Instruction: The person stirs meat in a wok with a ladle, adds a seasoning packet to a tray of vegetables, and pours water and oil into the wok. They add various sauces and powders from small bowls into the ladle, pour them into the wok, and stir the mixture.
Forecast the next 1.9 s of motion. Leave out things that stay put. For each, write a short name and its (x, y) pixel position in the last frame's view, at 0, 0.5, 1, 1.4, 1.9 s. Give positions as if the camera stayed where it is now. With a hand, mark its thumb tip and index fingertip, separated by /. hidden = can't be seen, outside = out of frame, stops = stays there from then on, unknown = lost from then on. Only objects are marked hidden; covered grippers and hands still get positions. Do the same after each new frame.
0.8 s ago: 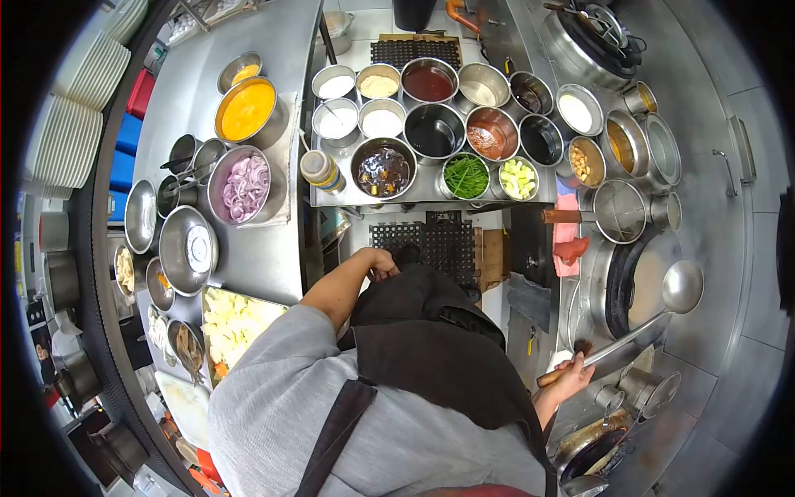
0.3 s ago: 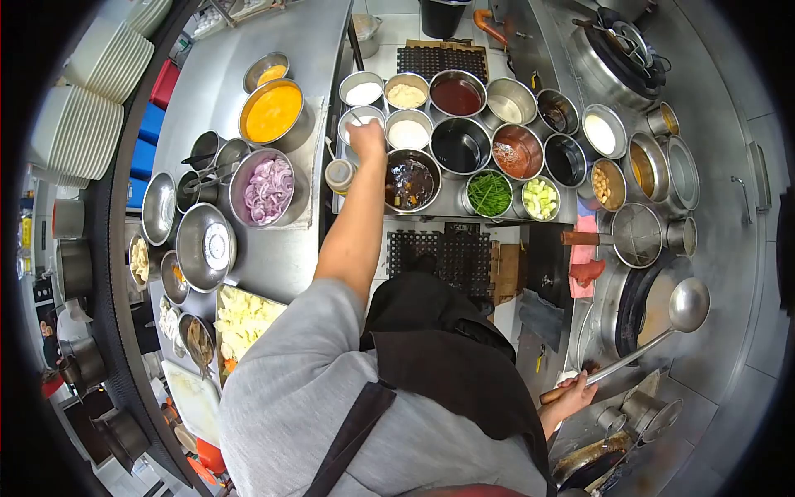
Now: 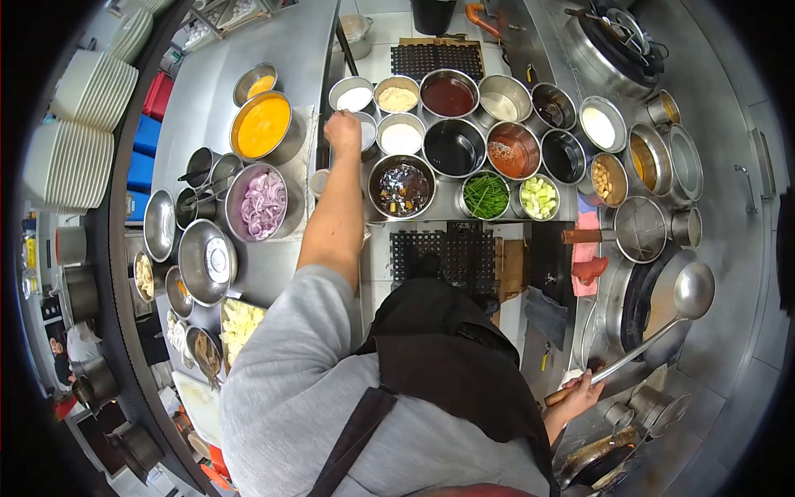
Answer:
long steel ladle with wooden handle: (646, 344) (643, 325) (648, 310) stops
left hand: (346, 110)/(342, 116) (350, 115)/(347, 122) (342, 132)/(346, 136) stops
right hand: (589, 371)/(599, 366) (591, 356)/(597, 353) (595, 349)/(601, 347) stops

